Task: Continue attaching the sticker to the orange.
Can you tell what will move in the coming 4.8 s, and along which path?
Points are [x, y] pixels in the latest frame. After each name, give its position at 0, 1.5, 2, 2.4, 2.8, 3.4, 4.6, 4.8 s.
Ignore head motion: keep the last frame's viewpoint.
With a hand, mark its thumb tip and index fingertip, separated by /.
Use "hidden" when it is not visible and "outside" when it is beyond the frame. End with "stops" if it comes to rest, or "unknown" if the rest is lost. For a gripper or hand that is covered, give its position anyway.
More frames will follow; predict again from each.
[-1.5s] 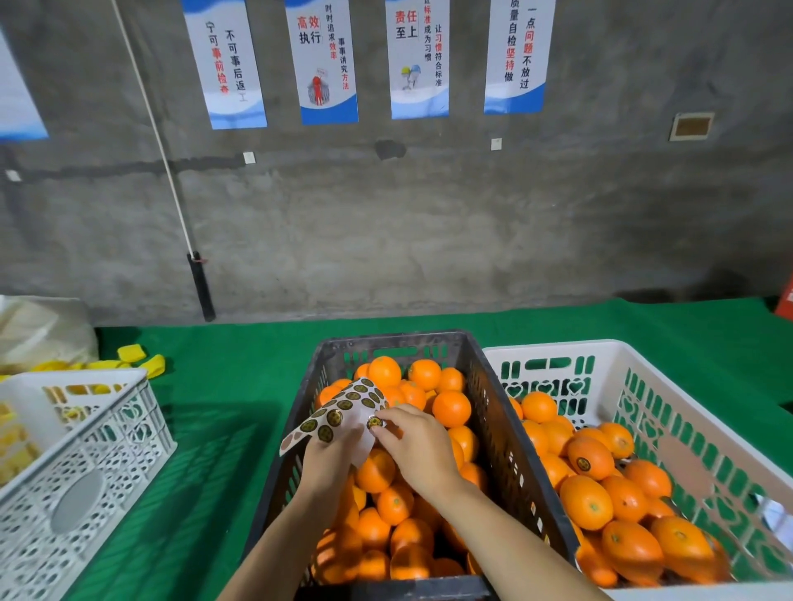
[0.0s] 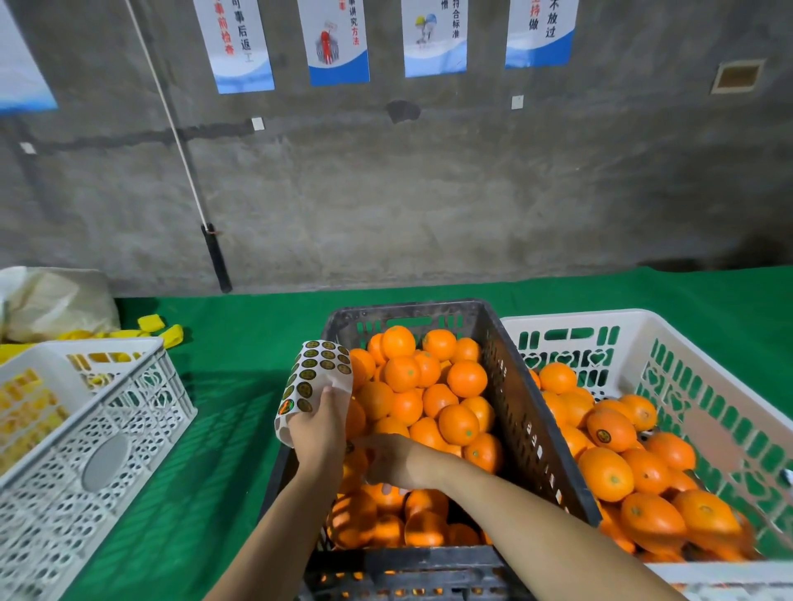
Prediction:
white sheet of round stickers: [315, 382] [319, 383] [325, 386] [322, 382] [306, 376] [361, 381] [415, 382] [396, 401]
orange: hidden hidden [359, 477] [364, 471] [415, 353] [572, 374] [599, 387] [599, 387]
left hand: [327, 389]/[322, 388] [332, 390]/[326, 390] [335, 388]/[332, 399] [334, 385]/[339, 391] [327, 383]/[333, 385] [366, 405]/[371, 416] [399, 402]/[397, 405] [392, 399]/[391, 382]
right hand: [362, 477]/[351, 441] [374, 481]/[341, 444] [351, 478]/[350, 437] [364, 480]/[348, 437] [402, 372]/[432, 327] [551, 350]/[551, 362] [410, 368]/[409, 391] [392, 379]/[390, 395]

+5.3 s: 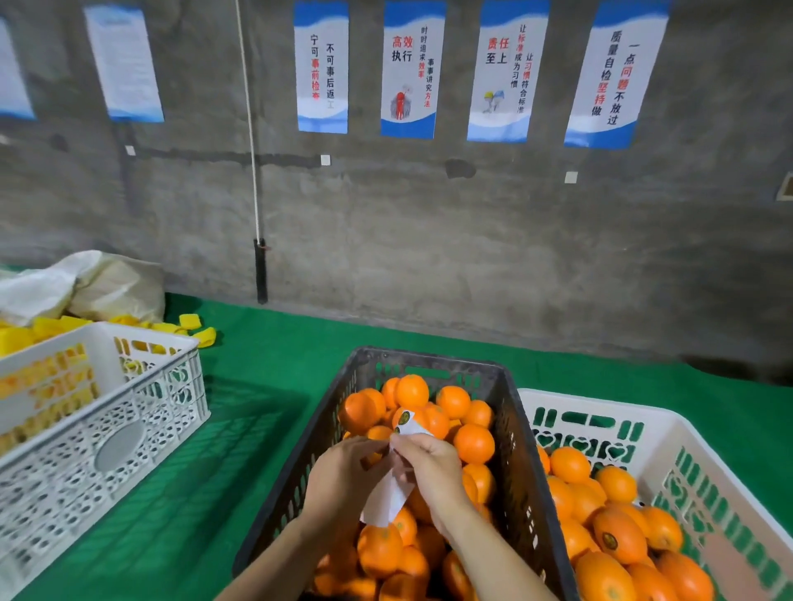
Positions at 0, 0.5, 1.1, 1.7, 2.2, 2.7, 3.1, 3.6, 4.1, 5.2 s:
white sheet of round stickers: [396, 468] [406, 461] [447, 471] [462, 472] [457, 472] [454, 481] [451, 487] [423, 500] [393, 556] [397, 493]
orange: [379, 549] [379, 549] [379, 549] [379, 549] [379, 549] [379, 549] [376, 549] [399, 437] [403, 452] [582, 491]
left hand: [396, 451]/[393, 441] [399, 451]/[408, 453] [430, 466]/[435, 479] [404, 480]/[398, 487] [384, 521]/[380, 515] [373, 544]/[391, 511] [379, 567]/[385, 514] [419, 452]/[405, 411] [423, 467]/[402, 420] [394, 433]/[389, 446]
right hand: [392, 436]/[390, 464] [402, 437]/[401, 468] [443, 455]/[440, 480] [477, 448]/[474, 470] [470, 451]/[469, 466] [465, 454]/[466, 474] [463, 460]/[464, 479] [435, 488]/[424, 494] [406, 482]/[422, 495] [543, 488]/[560, 464]

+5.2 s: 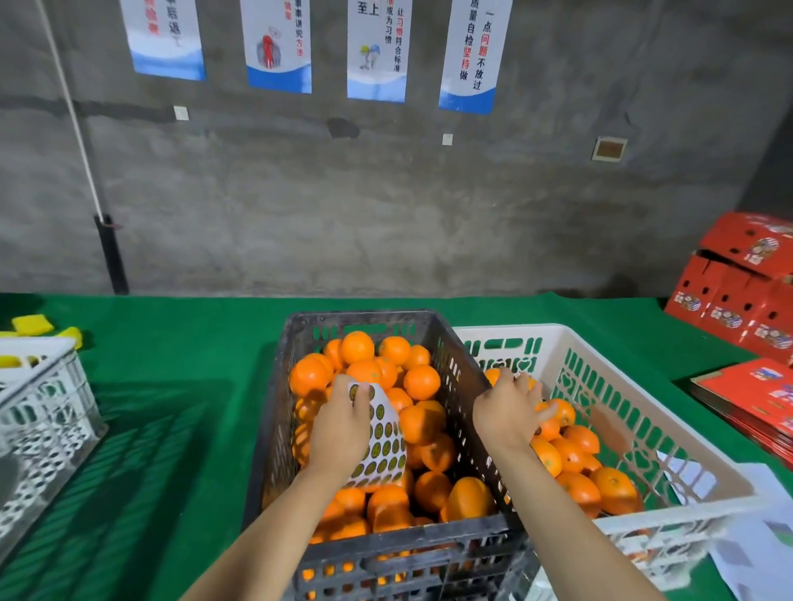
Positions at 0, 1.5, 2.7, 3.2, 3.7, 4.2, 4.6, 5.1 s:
white sheet of round stickers: [378, 436] [386, 441] [394, 440] [394, 442] [394, 445] [394, 444] [378, 418] [382, 399]
orange: [525, 392] [529, 413] stops
orange: [470, 499] [470, 499] [470, 499] [470, 499] [470, 499] [468, 503] [440, 486] [510, 378]
small round sticker: hidden [396, 409] [458, 500] [455, 499] [453, 501] hidden hidden hidden
left hand: [365, 383]/[360, 397] [382, 397]/[389, 402] [386, 403]/[385, 426] [388, 404]/[384, 426] [389, 408]/[377, 431] [384, 406]/[372, 431] [362, 389]/[359, 414] [354, 381]/[358, 404]
right hand: [494, 399]/[502, 377] [403, 409]/[395, 402] [449, 496]/[459, 487] [451, 496]/[444, 463] [440, 495]/[438, 482] [459, 520]/[458, 492] [422, 483]/[432, 465] [502, 400]/[507, 376]

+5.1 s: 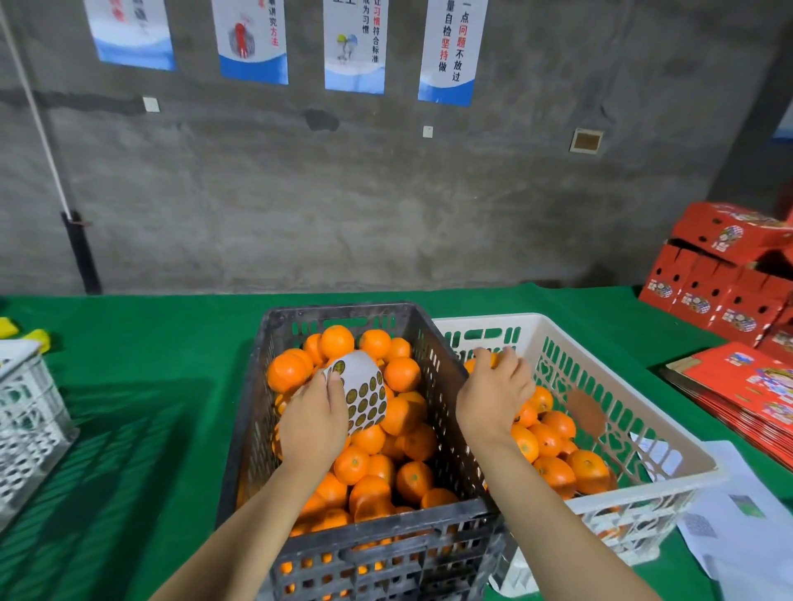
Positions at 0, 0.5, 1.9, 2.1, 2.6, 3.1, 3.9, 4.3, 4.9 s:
white sheet of round stickers: [359, 390] [370, 425] [378, 444] [389, 445] [373, 428] [371, 384] [376, 408] stops
small round sticker: hidden hidden hidden hidden [371, 394] [372, 483] [372, 506] [364, 508] [375, 514]
left hand: [331, 374]/[336, 397] [347, 390]/[356, 402] [371, 400]/[381, 419] [373, 401]/[388, 414] [358, 388]/[379, 397] [345, 389]/[339, 396] [361, 396]/[345, 411] stops
right hand: [480, 388]/[484, 364] [428, 386]/[433, 375] [381, 398]/[380, 395] [381, 401]/[380, 401] [380, 394]/[378, 390] [383, 475]/[385, 486] [375, 503]/[377, 499] [366, 511]/[374, 490] [388, 514]/[370, 502]

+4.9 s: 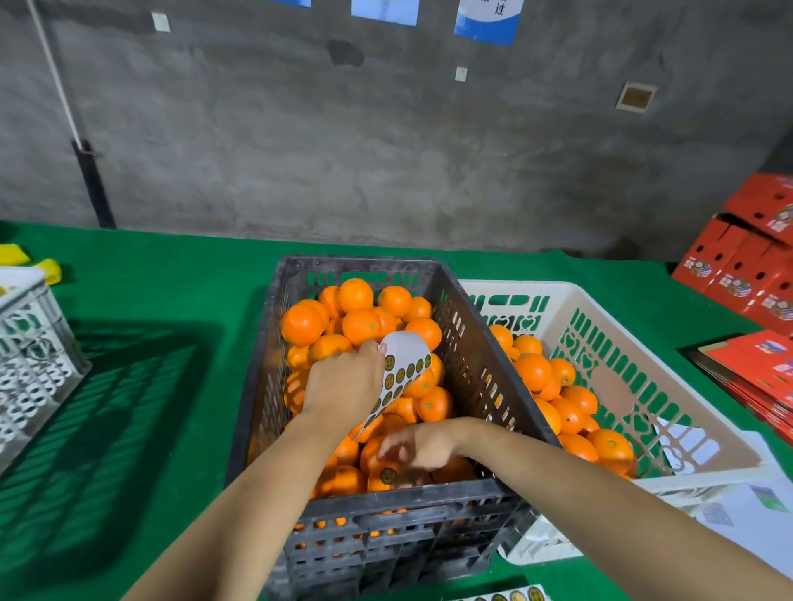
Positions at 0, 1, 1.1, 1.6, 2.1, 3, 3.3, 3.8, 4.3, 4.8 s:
white sheet of round stickers: [399, 369] [383, 357] [381, 356] [377, 371] [384, 383] [388, 419] [395, 424] [399, 434] [403, 445] [404, 442]
orange: [389, 477] [400, 398] [418, 364] [514, 330] [520, 342] [530, 364] stops
small round sticker: [388, 475] hidden hidden hidden hidden [541, 356] stops
left hand: [381, 352]/[366, 369] [363, 357]/[352, 367] [363, 360]/[352, 367] [346, 362]/[344, 342] [350, 362]/[347, 359] [354, 369]/[351, 369] [377, 373]/[368, 360] [376, 375]/[370, 374] [378, 386]/[367, 389] [375, 386]/[371, 390]
right hand: [401, 476]/[383, 462] [388, 416]/[396, 385] [413, 379]/[418, 343] [495, 352]/[529, 319] [490, 354]/[533, 316] [383, 370]/[384, 382] [378, 366]/[366, 381] [380, 367]/[365, 367] [381, 389]/[378, 397] [380, 384]/[388, 396]

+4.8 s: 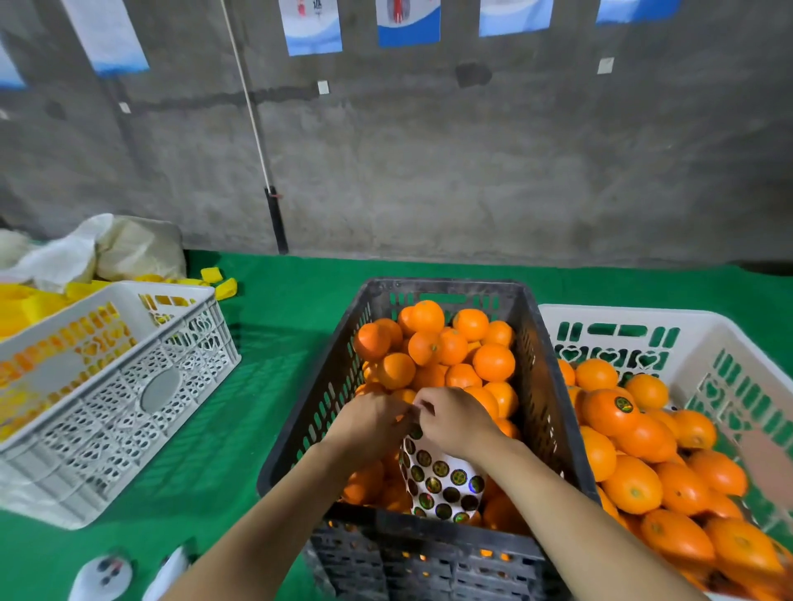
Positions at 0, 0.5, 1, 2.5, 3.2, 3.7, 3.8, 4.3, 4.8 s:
white sheet of round stickers: [439, 471] [435, 472] [434, 474] [450, 454] [449, 457] [444, 465] [444, 465] [426, 471] [397, 466]
orange: [362, 483] [362, 483] [362, 483] [362, 483] [362, 483] [367, 481] [370, 480] [410, 361] [399, 373]
left hand: [414, 409]/[414, 412] [415, 408]/[411, 414] [413, 416]/[404, 419] [360, 448]/[349, 450] [371, 457]/[374, 453] [388, 481]/[383, 438] [387, 485]/[383, 437] [400, 338]/[414, 347] [400, 357]/[396, 374]
right hand: [422, 408]/[429, 421] [415, 399]/[417, 418] [417, 414]/[424, 428] [445, 379]/[451, 394] [445, 381]/[450, 397] [432, 395]/[439, 411] [434, 397]/[439, 412] [416, 407]/[422, 420] [414, 408]/[416, 422]

